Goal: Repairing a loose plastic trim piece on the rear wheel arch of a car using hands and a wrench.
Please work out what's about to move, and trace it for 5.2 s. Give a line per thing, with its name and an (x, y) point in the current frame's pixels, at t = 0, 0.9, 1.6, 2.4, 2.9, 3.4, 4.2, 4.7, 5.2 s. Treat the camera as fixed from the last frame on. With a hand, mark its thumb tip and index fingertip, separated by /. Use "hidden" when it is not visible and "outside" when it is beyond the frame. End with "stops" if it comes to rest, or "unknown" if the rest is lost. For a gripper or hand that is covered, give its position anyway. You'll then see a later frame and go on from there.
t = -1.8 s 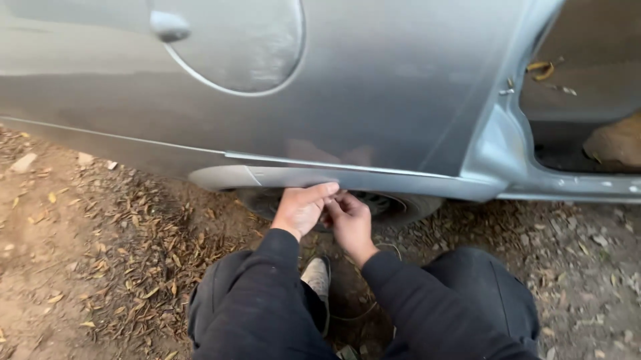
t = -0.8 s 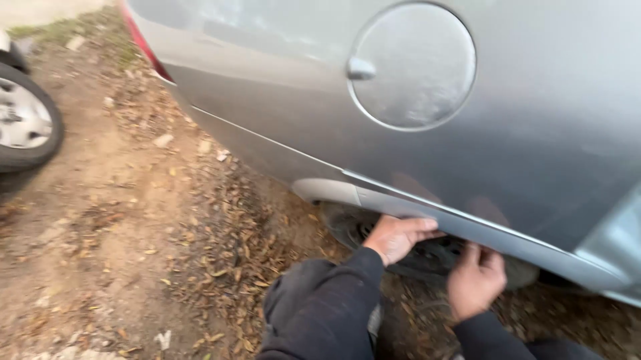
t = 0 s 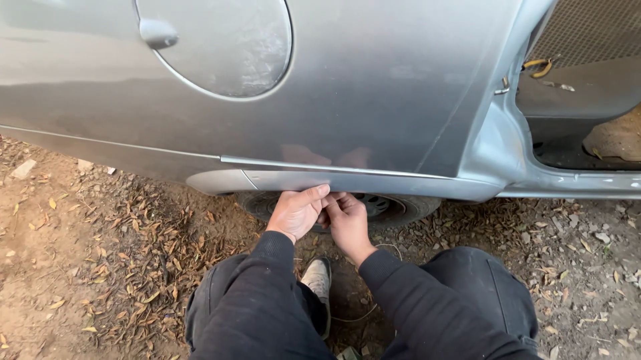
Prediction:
small metal wrench: hidden hidden hidden (365, 196) hidden hidden hidden (359, 203) (326, 202)
left hand: (322, 188)/(328, 180) (320, 186)/(321, 168) (319, 183)/(323, 172) (317, 181)/(317, 165) (317, 183)/(324, 179) (319, 186)/(325, 172) (317, 188)/(319, 168) (318, 188)/(319, 172) (320, 190)/(326, 183)
right hand: (327, 195)/(324, 203) (348, 194)/(341, 199) (328, 195)/(321, 199) (369, 191)/(365, 193) (333, 198)/(326, 201) (328, 196)/(324, 201) (365, 191)/(360, 195) (353, 199)/(348, 201) (323, 201)/(317, 205)

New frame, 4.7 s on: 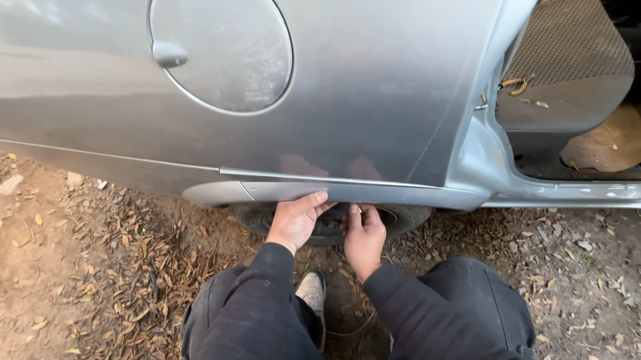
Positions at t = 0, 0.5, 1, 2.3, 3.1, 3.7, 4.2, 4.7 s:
small metal wrench: (359, 209) (327, 207) hidden (354, 203) hidden hidden hidden (301, 200)
left hand: (321, 193)/(321, 178) (323, 195)/(327, 189) (324, 191)/(327, 181) (326, 191)/(329, 178) (324, 191)/(322, 174) (324, 196)/(328, 190) (320, 193)/(322, 185) (294, 189)/(292, 187)
right hand: (352, 204)/(348, 207) (324, 206)/(318, 210) (322, 203)/(318, 213) (348, 200)/(344, 204) (377, 198)/(372, 200) (327, 208)/(321, 214) (320, 213)/(311, 212) (305, 202)/(298, 207)

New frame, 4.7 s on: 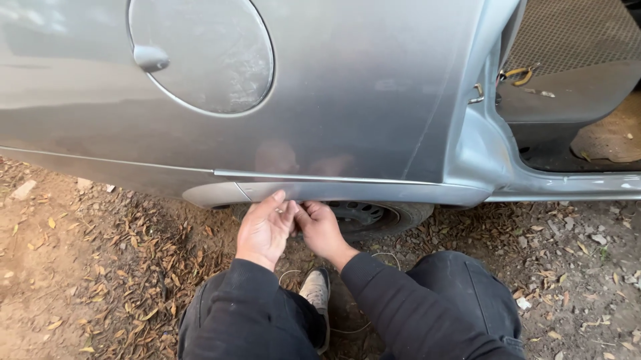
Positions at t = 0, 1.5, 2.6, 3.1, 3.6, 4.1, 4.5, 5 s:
small metal wrench: (289, 206) hidden hidden (345, 202) (352, 206) (338, 206) (319, 207) (313, 207)
left hand: (278, 196)/(276, 193) (298, 197)/(301, 196) (332, 202)/(340, 202) (334, 204)/(338, 208) (307, 189)/(302, 180) (304, 191)/(301, 181) (304, 194)/(297, 180) (306, 191)/(303, 183)
right hand: (293, 208)/(287, 213) (337, 195)/(333, 170) (342, 198)/(345, 182) (351, 199)/(348, 195) (357, 211)/(355, 213) (340, 215)/(336, 208) (321, 215)/(320, 212) (312, 211)/(311, 209)

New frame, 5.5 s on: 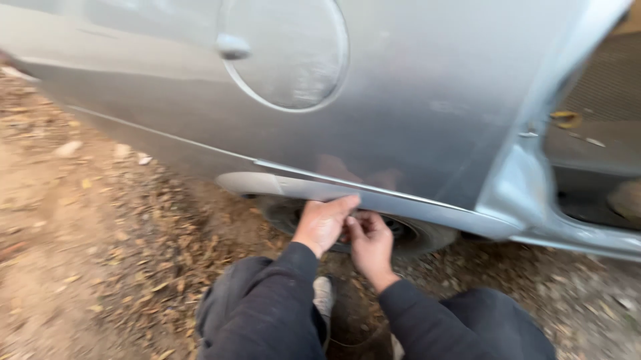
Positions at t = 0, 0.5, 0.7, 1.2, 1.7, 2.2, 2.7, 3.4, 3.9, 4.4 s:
small metal wrench: hidden hidden hidden hidden hidden (343, 213) (342, 215) hidden hidden (358, 215)
left hand: (352, 200)/(352, 193) (361, 203)/(359, 195) (355, 202)/(355, 198) (352, 196)/(348, 181) (350, 196)/(345, 180) (350, 197)/(344, 178) (348, 197)/(344, 183) (358, 202)/(359, 195) (361, 203)/(360, 192) (352, 199)/(348, 185)
right hand: (351, 219)/(351, 218) (351, 220)/(351, 218) (350, 219)/(351, 215) (342, 212)/(342, 210) (343, 212)/(341, 211) (342, 214)/(339, 213) (340, 214)/(338, 214) (357, 221)/(355, 216) (363, 218)/(363, 216) (365, 217)/(362, 216)

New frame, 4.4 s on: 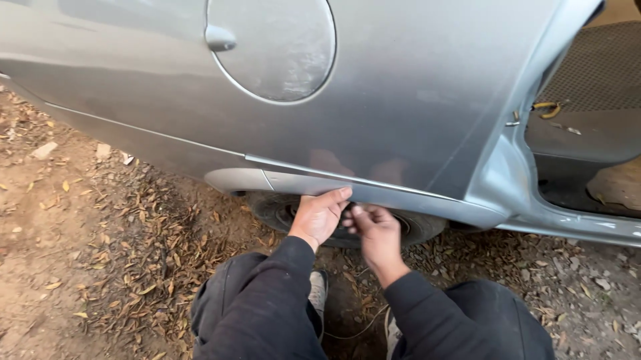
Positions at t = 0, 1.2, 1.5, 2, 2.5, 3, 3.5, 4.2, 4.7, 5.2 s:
small metal wrench: (352, 207) (351, 205) (354, 205) (359, 206) (364, 206) hidden hidden hidden hidden hidden
left hand: (344, 191)/(340, 177) (344, 190)/(343, 180) (345, 191)/(347, 186) (344, 189)/(341, 174) (355, 210)/(355, 205) (344, 203)/(350, 201) (337, 200)/(334, 196) (355, 209)/(346, 201) (356, 210)/(358, 199) (321, 192)/(316, 191)
right hand: (358, 208)/(356, 208) (357, 209)/(348, 219) (352, 209)/(343, 215) (406, 199)/(401, 201) (385, 194)/(389, 189) (364, 204)/(363, 203) (372, 197)/(363, 191) (376, 193)/(372, 183) (375, 191)/(365, 189) (375, 189)/(370, 179)

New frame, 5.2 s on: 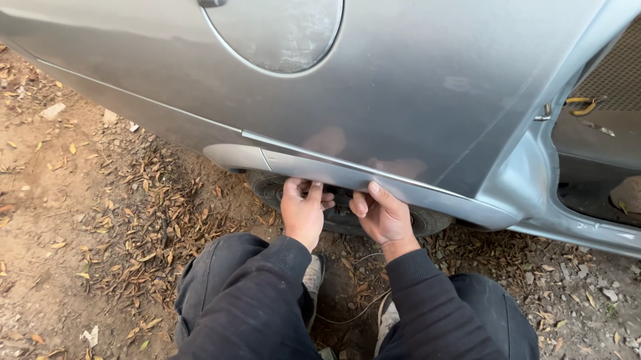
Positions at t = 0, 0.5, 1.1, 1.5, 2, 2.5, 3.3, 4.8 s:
left hand: (318, 181)/(313, 179) (321, 184)/(307, 170) (340, 192)/(331, 185) (358, 200)/(357, 192) (353, 197)/(350, 186) (310, 182)/(305, 178) (342, 194)/(346, 185) (317, 181)/(312, 174)
right hand: (374, 183)/(369, 172) (381, 182)/(371, 176) (385, 182)/(370, 181) (389, 182)/(370, 183) (386, 184)/(364, 183) (380, 182)/(371, 177) (375, 188)/(364, 184) (384, 179)/(362, 176)

